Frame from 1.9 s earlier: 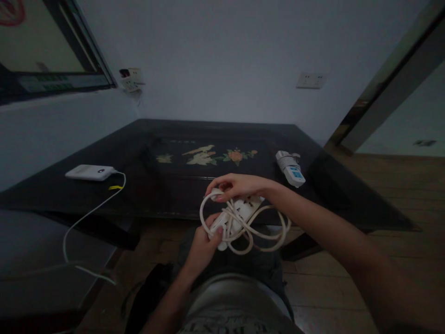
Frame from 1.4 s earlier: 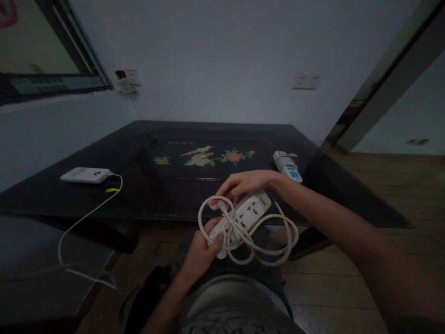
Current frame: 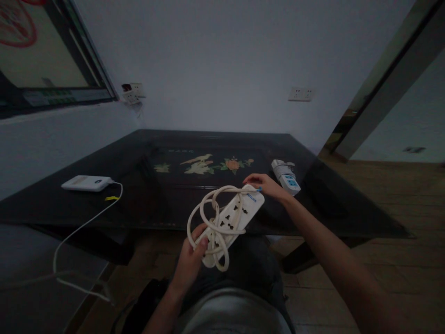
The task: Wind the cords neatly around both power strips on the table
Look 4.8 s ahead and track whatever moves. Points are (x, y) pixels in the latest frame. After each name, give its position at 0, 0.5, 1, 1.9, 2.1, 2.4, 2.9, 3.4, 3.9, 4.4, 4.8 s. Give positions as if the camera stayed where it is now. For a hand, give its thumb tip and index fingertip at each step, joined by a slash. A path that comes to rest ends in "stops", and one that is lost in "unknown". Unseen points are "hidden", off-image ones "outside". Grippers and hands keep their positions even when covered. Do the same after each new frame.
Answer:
white power strip with cream cord: (232, 221) (236, 228) (237, 236) (218, 220) (218, 221) (219, 220) (218, 224) (220, 227) (219, 228) (225, 231) (222, 226)
left hand: (208, 235)/(214, 225) (214, 236)/(220, 231) (219, 240)/(224, 234) (203, 228)/(208, 227) (202, 227)/(208, 224) (204, 227)/(209, 225) (204, 228)/(211, 227) (204, 234)/(209, 231) (204, 234)/(210, 230) (211, 248)/(218, 232) (209, 248)/(214, 231)
right hand: (246, 187)/(243, 186) (233, 189)/(228, 183) (227, 187)/(226, 185) (227, 192)/(220, 195) (237, 217)/(219, 198) (232, 209)/(220, 197) (233, 214)/(223, 202) (236, 220)/(228, 211) (233, 214)/(228, 211) (237, 228)/(224, 213) (237, 224)/(225, 210)

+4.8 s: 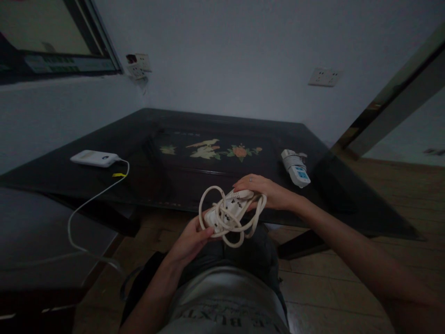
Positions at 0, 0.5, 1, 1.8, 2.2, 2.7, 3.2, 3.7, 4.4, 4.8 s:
white power strip with cream cord: (229, 210) (219, 203) (208, 199) (215, 187) (191, 164) (176, 152) (179, 149) (178, 149) (175, 147) (173, 147)
left hand: (215, 230)/(219, 214) (215, 225)/(204, 199) (204, 213)/(198, 194) (195, 204)/(196, 194) (183, 178)/(182, 172) (172, 160)/(169, 155) (169, 153)/(169, 154) (176, 164)/(166, 150) unknown
right hand: (244, 210)/(232, 195) (238, 203)/(230, 185) (229, 191)/(219, 183) (233, 183)/(226, 157) (237, 176)/(236, 170) (222, 184)/(218, 182) (229, 193)/(225, 193) (239, 199)/(235, 200) (209, 159)/(210, 149) (189, 143)/(189, 126)

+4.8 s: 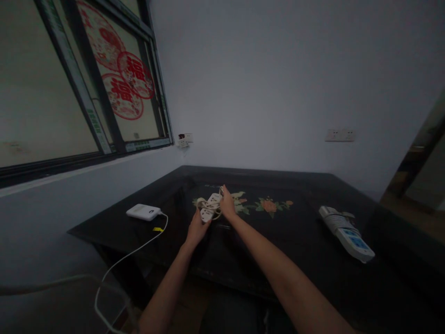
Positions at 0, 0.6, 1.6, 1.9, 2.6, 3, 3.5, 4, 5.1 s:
power strip with blue sockets: (346, 233) (346, 233) (346, 233) (346, 233) (343, 230) (335, 234) (288, 269) (308, 321) (287, 292)
right hand: (221, 199)/(221, 184) (201, 209)/(204, 201) (212, 199)/(213, 190) (250, 207)/(245, 204) (330, 227)/(352, 207) (327, 235)/(338, 207) (291, 280)/(316, 244) (325, 305)/(314, 274) unknown

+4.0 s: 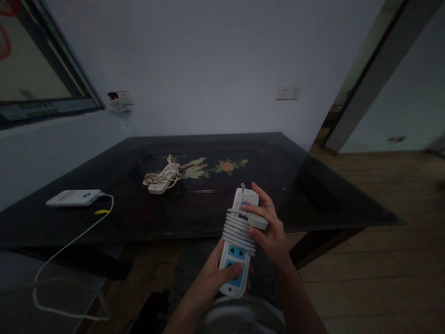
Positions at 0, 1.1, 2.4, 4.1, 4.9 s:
power strip with blue sockets: (238, 240) (229, 227) (235, 216) (255, 199) (333, 118)
left hand: (244, 263)/(241, 240) (234, 247)/(213, 214) (185, 206)/(193, 198) (246, 151)/(251, 162) (232, 185)/(233, 192)

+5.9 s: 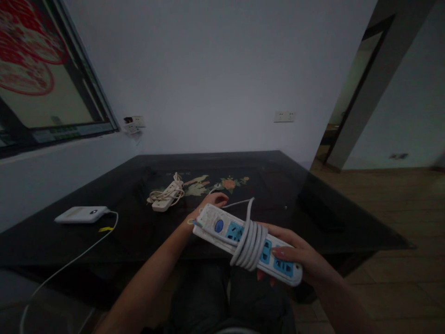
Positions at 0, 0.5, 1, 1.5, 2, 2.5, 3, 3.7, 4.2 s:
power strip with blue sockets: (248, 244) (267, 234) (272, 204) (254, 252) (253, 263) (284, 194) (272, 234) (293, 170) (268, 246)
left hand: (230, 202)/(233, 197) (230, 194)/(230, 197) (237, 228)/(233, 228) (234, 215)/(239, 207) (260, 221)/(257, 228) (236, 215)/(230, 212) unknown
right hand: (272, 254)/(246, 223) (287, 241)/(268, 218) (295, 217)/(278, 189) (284, 262)/(262, 227) (286, 271)/(257, 236) (298, 204)/(293, 187) (304, 241)/(276, 210) (307, 184)/(305, 160) (301, 251)/(271, 220)

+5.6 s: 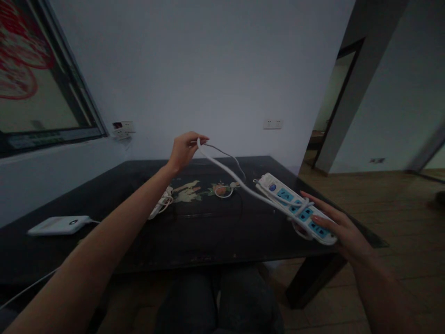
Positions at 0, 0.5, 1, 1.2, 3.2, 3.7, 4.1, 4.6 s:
power strip with blue sockets: (296, 208) (283, 192) (240, 228) (252, 239) (247, 219) (199, 245) (184, 259) (169, 255)
left hand: (205, 142)/(208, 142) (208, 206)/(216, 206) (258, 203)/(264, 209) (247, 187)/(248, 194) unknown
right hand: (310, 214)/(303, 195) (296, 200)/(291, 178) (267, 237)/(247, 205) (275, 243)/(254, 214) (264, 225)/(257, 209) (216, 259)/(214, 239) (250, 206)/(248, 201) (247, 204)/(248, 204)

